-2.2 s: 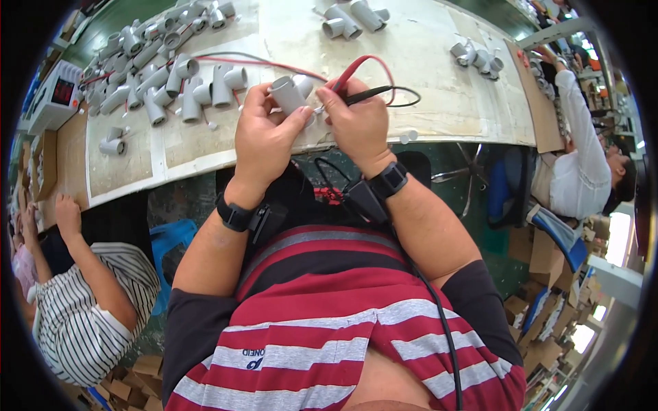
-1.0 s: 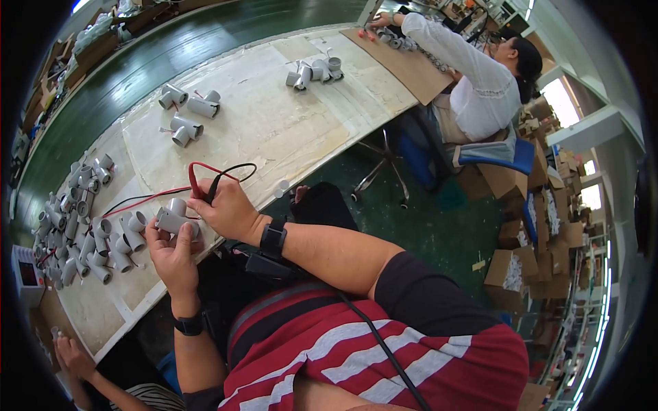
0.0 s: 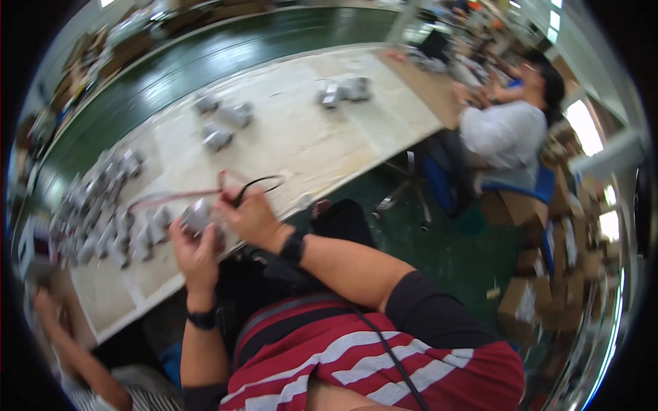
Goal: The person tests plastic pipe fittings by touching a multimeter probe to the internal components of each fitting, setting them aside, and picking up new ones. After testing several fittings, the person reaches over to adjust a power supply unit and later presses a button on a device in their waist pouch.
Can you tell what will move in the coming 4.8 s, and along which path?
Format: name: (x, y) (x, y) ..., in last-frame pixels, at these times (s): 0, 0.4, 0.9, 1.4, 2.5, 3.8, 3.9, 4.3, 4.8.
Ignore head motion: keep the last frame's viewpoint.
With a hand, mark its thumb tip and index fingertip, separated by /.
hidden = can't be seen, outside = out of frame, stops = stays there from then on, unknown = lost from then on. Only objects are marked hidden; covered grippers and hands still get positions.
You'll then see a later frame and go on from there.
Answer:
red and black test probes: (232, 198) (252, 187) (272, 180) (268, 184) (254, 190) (251, 196) (250, 196) (243, 205) (240, 203)
gray plastic fitting: (197, 218) (211, 210) (103, 268) (90, 279) stops
gray plastic fitting: (217, 137) (217, 137) (217, 137) (217, 137) (202, 215) (209, 221) (209, 224) (206, 227) (204, 226)
left hand: (212, 225)/(195, 211) (227, 216)/(207, 205) (109, 268)/(107, 264) (128, 199)/(123, 187) (218, 219)/(206, 214) (224, 222)/(212, 220) (223, 224)/(210, 220) (220, 228)/(209, 225) (217, 227)/(206, 223)
right hand: (219, 202)/(223, 203) (232, 195)/(235, 196) (251, 186)/(249, 184) (247, 189)/(245, 188) (234, 193)/(234, 192) (231, 203)/(236, 202) (231, 205)/(235, 203) (229, 209)/(233, 207) (228, 210)/(231, 209)

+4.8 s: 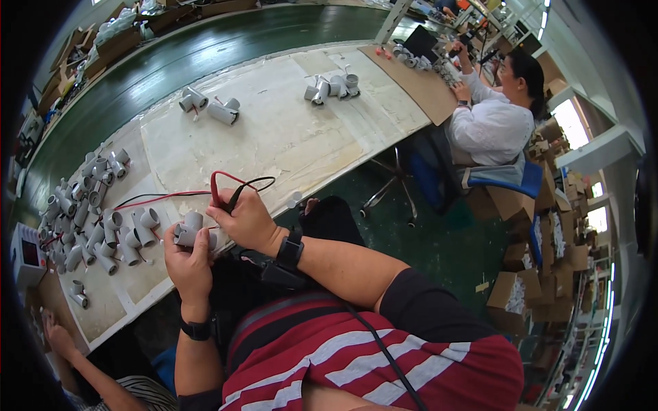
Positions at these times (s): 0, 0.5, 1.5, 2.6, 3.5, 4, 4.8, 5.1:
red and black test probes: (223, 203) (241, 193) (247, 192) (232, 201) (247, 181) (243, 190) (239, 191) (239, 193)
gray plastic fitting: (188, 229) (198, 227) (91, 287) hidden hidden (98, 287) stops
gray plastic fitting: (192, 100) (192, 100) (192, 100) (147, 140) (183, 232) (209, 229) stops
left hand: (202, 229)/(190, 226) (220, 229)/(193, 217) (93, 292)/(78, 277) (140, 147)/(147, 131) (191, 236)/(171, 216) (219, 230)/(198, 217) (222, 231)/(203, 223) (220, 228)/(204, 222)
right hand: (211, 211)/(215, 209) (221, 201)/(223, 200) (225, 200)/(224, 200) (216, 212)/(216, 213) (226, 198)/(228, 200) stops

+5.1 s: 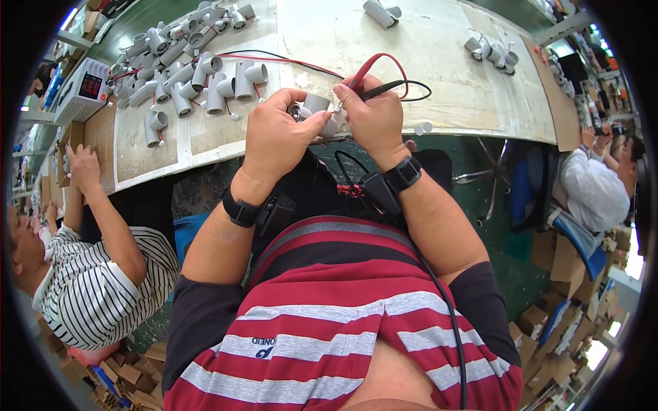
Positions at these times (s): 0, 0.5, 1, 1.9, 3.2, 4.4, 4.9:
red and black test probes: (359, 90) (359, 90) (362, 89) (358, 92) (366, 92) (381, 90) (359, 91)
gray plastic fitting: (314, 110) (306, 107) (313, 103) (314, 102) (130, 147) (128, 135) (128, 135)
gray plastic fitting: (381, 13) (381, 13) (381, 13) (381, 13) (381, 13) (300, 71) (309, 112)
left hand: (324, 114)/(308, 102) (316, 119)/(302, 91) (323, 124)/(312, 92) (322, 121)/(309, 89) (122, 138)/(125, 137) (310, 86)/(302, 49) (320, 128)/(312, 89)
right hand: (339, 86)/(342, 87) (336, 87)/(340, 88) (338, 87)/(341, 87) (335, 90)/(335, 92) (342, 88)/(342, 89) (357, 81)/(354, 83) (335, 89)/(336, 90)

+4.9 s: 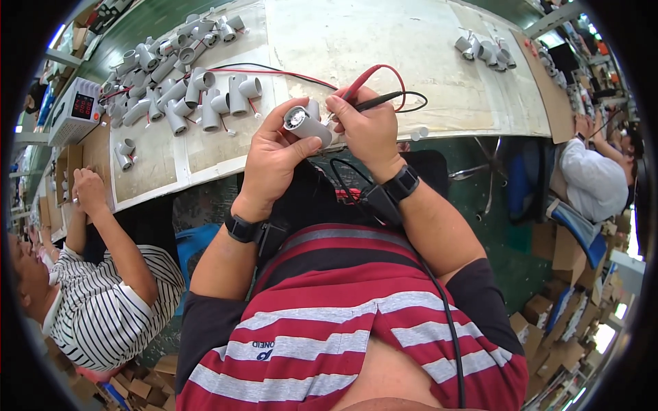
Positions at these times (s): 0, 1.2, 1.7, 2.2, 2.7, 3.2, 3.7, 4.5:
red and black test probes: (356, 100) (340, 104) (340, 104) (340, 105) (335, 102) (370, 108) (354, 101) (397, 148)
gray plastic fitting: (307, 124) (305, 127) (304, 126) (304, 127) (297, 125) (293, 114) (137, 152) hidden
left hand: (319, 140)/(308, 101) (312, 142)/(301, 101) (312, 141)/(300, 100) (312, 142)/(300, 101) (305, 141)/(292, 103) (307, 130)/(286, 94) (132, 151)/(128, 156) (466, 56)/(477, 60)
right hand: (331, 99)/(332, 99) (323, 103)/(327, 102) (322, 102)/(324, 102) (321, 103)/(324, 103) (316, 101)/(319, 102) (342, 103)/(341, 103) (333, 104)/(330, 108) (405, 167)/(403, 159)

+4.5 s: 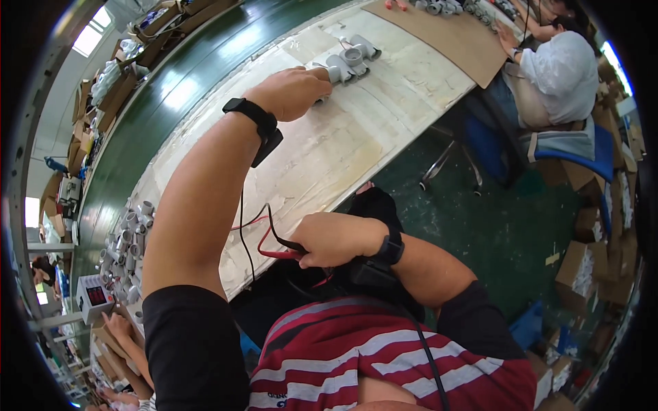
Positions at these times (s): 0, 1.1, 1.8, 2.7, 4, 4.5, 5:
red and black test probes: (292, 251) (242, 225) (237, 230) (246, 227) stops
gray plastic fitting: (320, 78) (196, 263) (214, 264) (219, 265) stops
left hand: (313, 97)/(329, 88) (214, 262)/(200, 256) (235, 261)/(211, 266) stops
right hand: (306, 265)/(306, 254) (225, 232)/(225, 229) (224, 241)/(227, 237) (233, 234)/(237, 233) stops

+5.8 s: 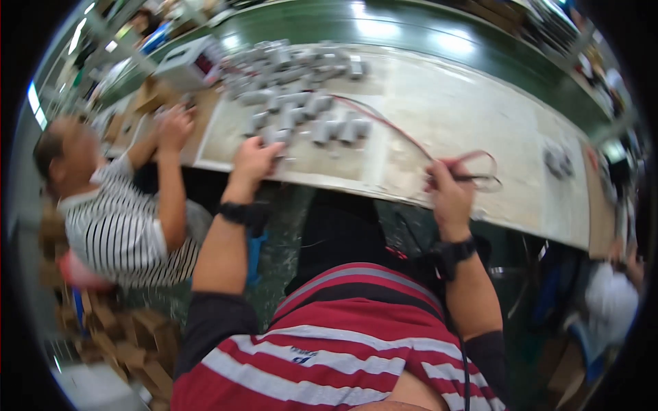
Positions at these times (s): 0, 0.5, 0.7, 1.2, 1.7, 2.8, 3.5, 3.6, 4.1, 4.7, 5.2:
red and black test probes: (454, 172) (447, 176) (452, 182) (430, 175) (433, 172) (466, 176) (474, 168) (458, 175) (458, 180) (458, 185) hidden
gray plastic fitting: (554, 157) (554, 157) (554, 157) (546, 161) (500, 131) hidden (366, 144) (375, 151) (392, 166) hidden hidden
gray plastic fitting: (563, 166) (563, 166) (563, 166) (565, 165) (523, 136) hidden hidden hidden hidden hidden hidden
left hand: (276, 148)/(269, 152) (439, 119)/(453, 89) (534, 145)/(560, 135) (543, 171)/(567, 168) (501, 142)/(522, 137) (448, 104)/(452, 74) (373, 141)/(383, 141) (380, 152)/(391, 140) (406, 166)/(397, 159) (411, 164)/(395, 142) (360, 289)/(351, 283)
right hand: (439, 160)/(436, 160) (436, 188)/(436, 190) (438, 190)/(441, 188) (424, 191)/(425, 183) (432, 192)/(432, 192) (472, 159)/(466, 160) (461, 161)/(458, 161) (464, 159)/(461, 163) unknown

